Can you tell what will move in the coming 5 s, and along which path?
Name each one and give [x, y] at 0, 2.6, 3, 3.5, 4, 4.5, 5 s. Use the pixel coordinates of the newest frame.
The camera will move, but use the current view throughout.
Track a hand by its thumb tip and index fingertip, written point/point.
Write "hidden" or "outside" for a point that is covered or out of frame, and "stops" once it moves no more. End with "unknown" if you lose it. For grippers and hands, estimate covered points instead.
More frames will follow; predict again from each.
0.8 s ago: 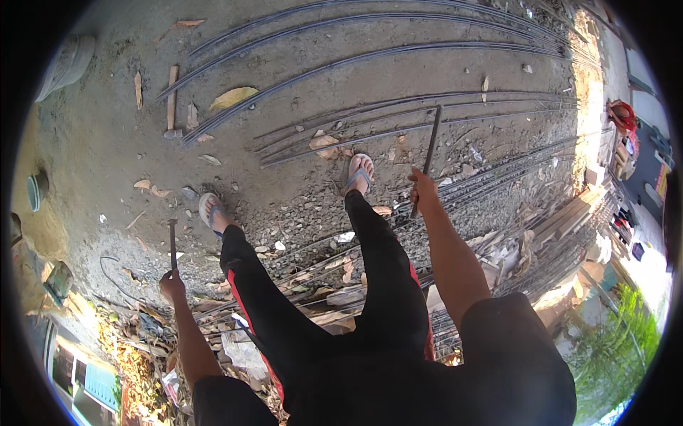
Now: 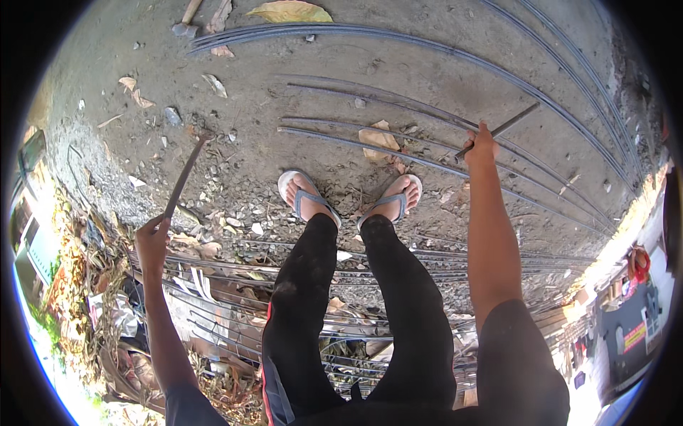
rusty rebar bending tool: [182, 180] hidden [184, 165] [202, 166] [225, 137] [251, 121] [221, 123]
gray metal pipe: [499, 130] outside stops
long thin steel rebar: [427, 104] [427, 104] [400, 84] [420, 84] [429, 91] [427, 88] [422, 84]
left hand: [166, 219]/[164, 215] [138, 168]/[151, 167] [103, 173]/[114, 172] [143, 195]/[157, 177] [157, 157]/[184, 145] [177, 133]/[212, 121] [153, 121]/[178, 120]
right hand: [485, 124]/[477, 131] [306, 66]/[314, 54] [323, 82]/[330, 69] [332, 71]/[337, 62] [334, 72]/[339, 67] [331, 70]/[338, 64] [332, 71]/[342, 59]

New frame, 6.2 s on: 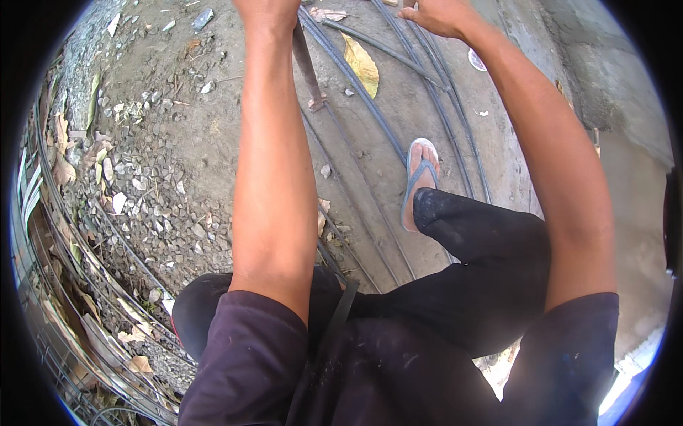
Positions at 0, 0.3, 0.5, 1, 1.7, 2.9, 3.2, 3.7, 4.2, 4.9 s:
rusty rebar bending tool: [303, 58] [307, 58] [305, 59] [299, 40] [333, 17] [358, 1] outside [372, 8] [372, 12] [369, 22]
gray metal pipe: [391, 52] [391, 52] [391, 52] [391, 52] [348, 4] [287, 58] [283, 58] [299, 86] [289, 83] [296, 87]
long thin steel rebar: [372, 197] [366, 212] [367, 222] [404, 127] outside [369, 64] [373, 58] [377, 72] [376, 78] [375, 85]
right hand: [415, 16]/[421, 13] [426, 4]/outside outside [383, 15]/[391, 11] [353, 10]/[360, 7] outside outside outside outside outside

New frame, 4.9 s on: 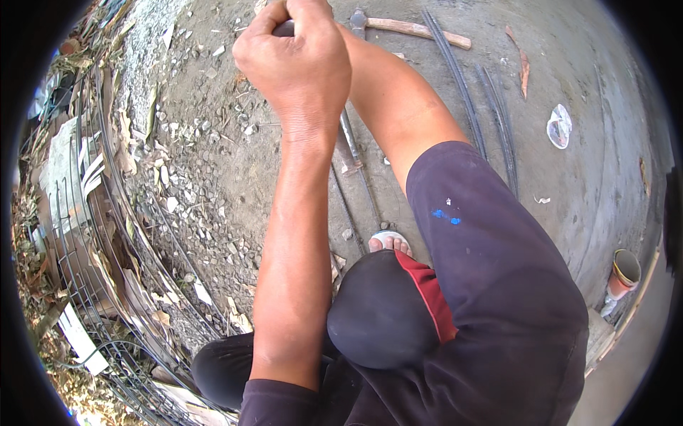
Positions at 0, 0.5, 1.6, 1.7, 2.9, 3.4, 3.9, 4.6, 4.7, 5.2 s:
rusty rebar bending tool: [344, 152] hidden hidden hidden [339, 178] [391, 122] [333, 204] [147, 204] [159, 213] [189, 193]
gray metal pipe: [347, 128] hidden hidden hidden [408, 240] [440, 203] [497, 364] [413, 242] [417, 242] [441, 295]
long thin steel rebar: [371, 200] [374, 201] hidden hidden hidden hidden [376, 211] [400, 249] stops
left hand: outside/[323, 20] outside/[321, 16] outside/[323, 12] outside/[333, 7] outside [431, 152]/[408, 133] [424, 272]/[416, 242] [74, 162]/[86, 162] [78, 155]/[94, 161] [105, 114]/[119, 130]
right hand: outside/[310, 2] outside/[293, 2] outside outside [442, 267]/[455, 284] [543, 208]/[522, 246] [619, 322]/[593, 340] [401, 243]/[414, 248] [398, 246]/[411, 250] [421, 295]/[431, 299]

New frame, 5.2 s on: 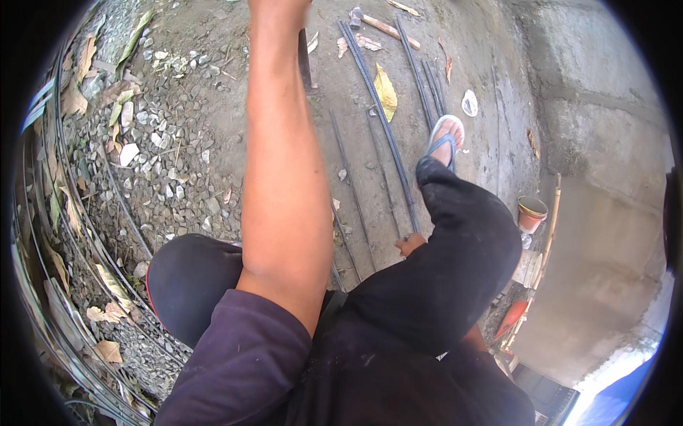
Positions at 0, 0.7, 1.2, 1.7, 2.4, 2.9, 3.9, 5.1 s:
rusty rebar bending tool: [304, 55] [316, 55] [338, 63] [344, 56] [363, 68] [406, 102] [400, 90] [388, 78]
gray metal pipe: [404, 241] [374, 215] [368, 216] [367, 217] [368, 212] [364, 212] [362, 207] [373, 203]
long thin steel rebar: [354, 197] [354, 197] [355, 197] [355, 196] [360, 191] [357, 191] [391, 172] [390, 173]
left hand: outside outside outside outside outside/[370, 16] [420, 42]/[412, 68] [407, 24]/[390, 54] [411, 20]/[400, 38]
right hand: [392, 240]/[399, 244] [366, 215]/[375, 216] [357, 218]/[368, 216] [358, 218]/[365, 215] [360, 215]/[367, 212] [357, 216]/[363, 211] [355, 210]/[360, 207] [363, 205]/[373, 203]

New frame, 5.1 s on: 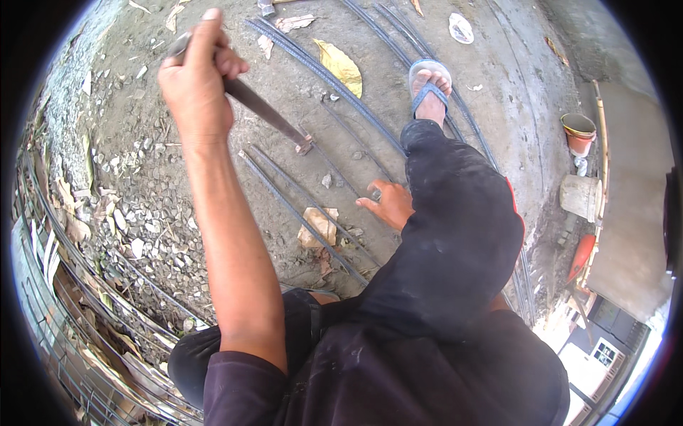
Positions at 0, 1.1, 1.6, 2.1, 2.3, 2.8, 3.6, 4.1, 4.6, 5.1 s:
rusty rebar bending tool: [251, 100] [287, 121] [287, 118] [287, 116] [240, 118] [279, 97] [282, 102] [296, 91] [300, 87] [293, 77]
gray metal pipe: [376, 194] [471, 57] [524, 86] [584, 136] [463, 126] [417, 154] [389, 74] [302, 43] [281, 111] [250, 87]
long thin steel rebar: [348, 183] [347, 206] [353, 233] [343, 210] [334, 202] [363, 183] [367, 184] [368, 154] [339, 159] [338, 158]
left hand: [223, 13]/[229, 45] outside/[252, 10] outside outside/[271, 24] [196, 12]/[214, 46] outside/[249, 25] outside/[254, 35] outside outside outside/[246, 5]
right hand: [363, 201]/[377, 192] outside unknown

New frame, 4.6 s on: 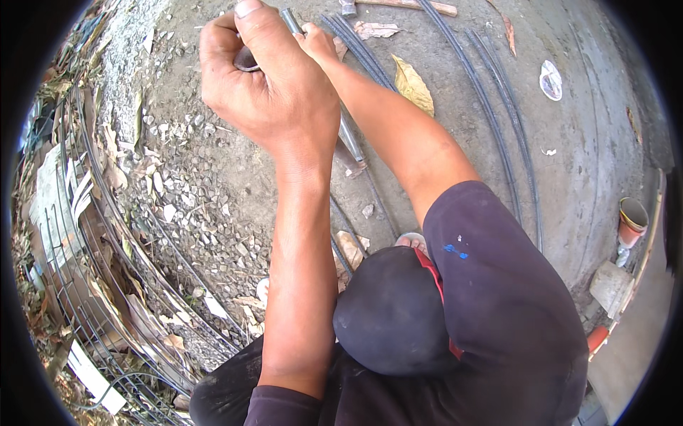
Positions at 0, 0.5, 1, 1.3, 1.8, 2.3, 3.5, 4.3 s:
rusty rebar bending tool: [344, 154] [339, 139] [345, 155] [381, 160] [362, 182] hidden [337, 151] [339, 160]
gray metal pipe: [344, 122] [317, 89] [341, 122] [371, 119] [350, 123] hidden [441, 192] [392, 199]
long thin steel rebar: [383, 204] [382, 203] [381, 203] [398, 195] [377, 197] hidden [389, 222] hidden
left hand: outside/[292, 0] [237, 7]/[296, 25] outside/[317, 28] outside/[312, 29] outside/[321, 21] outside [307, 34]/[295, 62] [341, 154]/[346, 152]
right hand: [298, 33]/[307, 30] [261, 21]/[271, 33] [262, 13]/[283, 12] outside/[297, 6] outside/[298, 2] outside/[335, 4] [459, 199]/[434, 190] [411, 259]/[428, 276]

